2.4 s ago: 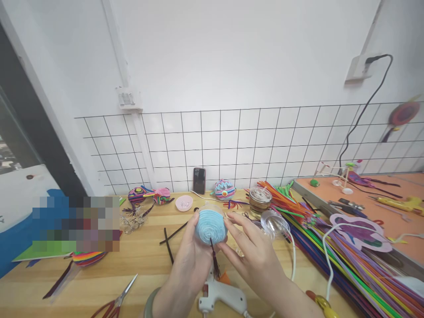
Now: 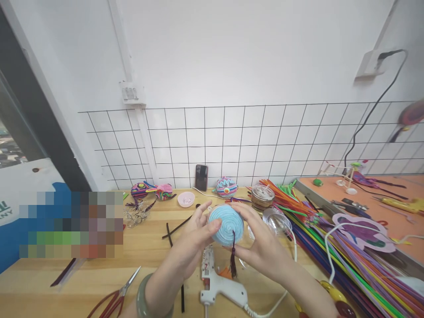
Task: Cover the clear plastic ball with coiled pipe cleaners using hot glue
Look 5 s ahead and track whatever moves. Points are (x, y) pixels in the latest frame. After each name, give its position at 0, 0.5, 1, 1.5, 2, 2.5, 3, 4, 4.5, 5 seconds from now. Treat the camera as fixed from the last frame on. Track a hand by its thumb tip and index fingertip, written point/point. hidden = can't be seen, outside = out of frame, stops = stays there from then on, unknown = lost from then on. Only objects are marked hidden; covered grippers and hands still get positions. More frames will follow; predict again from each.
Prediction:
clear plastic ball with light blue pipe cleaner coil and tassel: (225, 223) (226, 223) (245, 202) (249, 204) (252, 202) (265, 195) (286, 188) (228, 227) (256, 211) (260, 207)
left hand: (220, 216)/(213, 200) (226, 221)/(207, 199) (230, 232)/(221, 215) (235, 236)/(229, 233) (202, 204)/(200, 206) (124, 192)/(129, 192) (88, 192)/(105, 206) (205, 217)/(206, 193) (212, 216)/(216, 203) (214, 216)/(219, 206)
right hand: (232, 240)/(230, 208) (226, 241)/(231, 208) (258, 203)/(240, 203) (266, 206)/(244, 201) (269, 200)/(245, 199) (279, 193)/(253, 189) (302, 186)/(277, 180) (234, 247)/(233, 210) (277, 210)/(246, 205) (279, 204)/(243, 205)

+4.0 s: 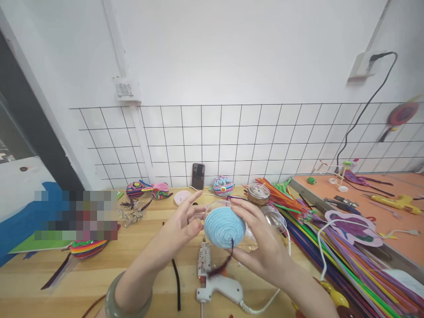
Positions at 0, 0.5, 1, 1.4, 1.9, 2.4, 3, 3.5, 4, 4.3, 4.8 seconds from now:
clear plastic ball with light blue pipe cleaner coil and tassel: (225, 225) (252, 209) (256, 205) (262, 202) (264, 205) (257, 213) (220, 228) (212, 234) (213, 231) (212, 228) (211, 225)
left hand: (201, 216)/(202, 191) (208, 215)/(212, 201) (210, 214)/(215, 204) (211, 215)/(216, 206) (209, 216)/(215, 206) (200, 209)/(214, 204) (204, 231)/(205, 193) (209, 224)/(204, 195) (214, 225)/(203, 196) (210, 223)/(204, 195) (208, 217)/(203, 195)
right hand: (230, 246)/(229, 208) (272, 208)/(242, 203) (274, 202)/(239, 203) (278, 199)/(242, 201) (284, 201)/(245, 201) (280, 213)/(242, 207) (223, 245)/(223, 213) (231, 240)/(217, 230) (231, 238)/(218, 226) (230, 239)/(221, 224) (240, 236)/(229, 220)

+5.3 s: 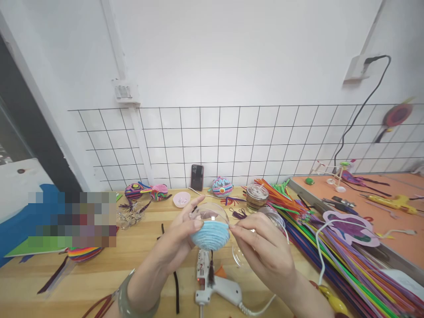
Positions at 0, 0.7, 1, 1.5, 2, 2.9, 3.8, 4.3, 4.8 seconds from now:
clear plastic ball with light blue pipe cleaner coil and tassel: (210, 226) (210, 225) (211, 224) (212, 225) (216, 228) (212, 235) (181, 204) (174, 199) (176, 199)
white hot glue gun: (212, 284) (212, 284) (212, 284) (212, 284) (212, 284) (212, 284) (209, 280) (205, 276) (251, 221)
left hand: (205, 219)/(203, 198) (207, 219)/(202, 197) (206, 218)/(203, 197) (207, 212)/(199, 198) (211, 215)/(202, 201) (212, 227)/(215, 211) (174, 195)/(175, 185) (163, 198)/(163, 181) (171, 201)/(164, 183)
right hand: (240, 233)/(230, 231) (242, 230)/(229, 224) (240, 232)/(224, 223) (231, 241)/(220, 215) (223, 244)/(222, 218) (222, 249)/(215, 223) (228, 286)/(219, 282) (228, 276)/(214, 271) (243, 238)/(239, 247)

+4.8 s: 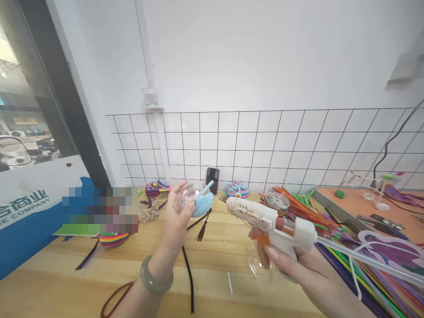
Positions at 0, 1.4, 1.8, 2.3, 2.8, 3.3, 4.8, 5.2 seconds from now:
clear plastic ball with light blue pipe cleaner coil and tassel: (197, 199) (203, 203) (204, 203) (203, 203) (202, 203) (198, 200) (231, 225) (232, 227)
white hot glue gun: (273, 229) (270, 234) (269, 234) (269, 233) (271, 231) (272, 226) (232, 283) (232, 283)
left hand: (193, 200)/(186, 183) (204, 205)/(193, 186) (204, 205)/(194, 186) (204, 205)/(194, 186) (203, 205)/(194, 185) (198, 200)/(187, 183) (233, 226)/(226, 202) (232, 225)/(226, 202)
right hand: (265, 245)/(260, 254) (260, 250)/(259, 262) (261, 248)/(258, 260) (262, 248)/(260, 260) (263, 245)/(262, 260) (263, 238)/(260, 256) (265, 232)/(254, 227) (263, 233)/(256, 231)

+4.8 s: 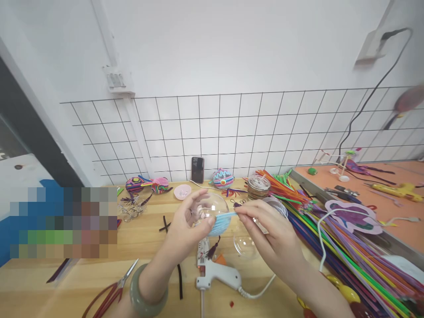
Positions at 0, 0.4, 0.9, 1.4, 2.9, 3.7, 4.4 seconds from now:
clear plastic ball with light blue pipe cleaner coil and tassel: (211, 215) (213, 216) (215, 218) (216, 218) (217, 215) (229, 207) (233, 199)
left hand: (214, 215)/(207, 191) (212, 214)/(207, 191) (210, 213)/(211, 192) (208, 209)/(211, 194) (205, 202)/(215, 199) (205, 200)/(220, 208) (221, 209)/(219, 213)
right hand: (245, 217)/(234, 214) (243, 218)/(236, 218) (242, 220)/(233, 219) (244, 225)/(231, 216) (223, 231)/(225, 203) (230, 217)/(232, 196) (246, 192)/(240, 205)

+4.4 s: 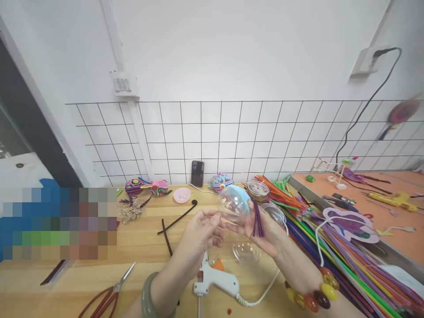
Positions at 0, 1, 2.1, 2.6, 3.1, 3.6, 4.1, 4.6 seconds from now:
clear plastic ball with light blue pipe cleaner coil and tassel: (233, 204) (245, 195) (256, 190) (229, 217) (226, 230) (228, 228) (230, 220) (232, 212)
left hand: (221, 213)/(219, 217) (239, 240)/(234, 244) outside (227, 244)/(209, 193) (236, 267)/(222, 201) (233, 262)/(212, 194) (231, 248)/(210, 191) (226, 241)/(214, 190)
right hand: (246, 197)/(239, 210) (261, 192)/(240, 193) (265, 186)/(249, 185) (240, 208)/(223, 207) (237, 220)/(221, 218) (237, 211)/(216, 222) (241, 211)/(223, 211) (228, 228)/(240, 200)

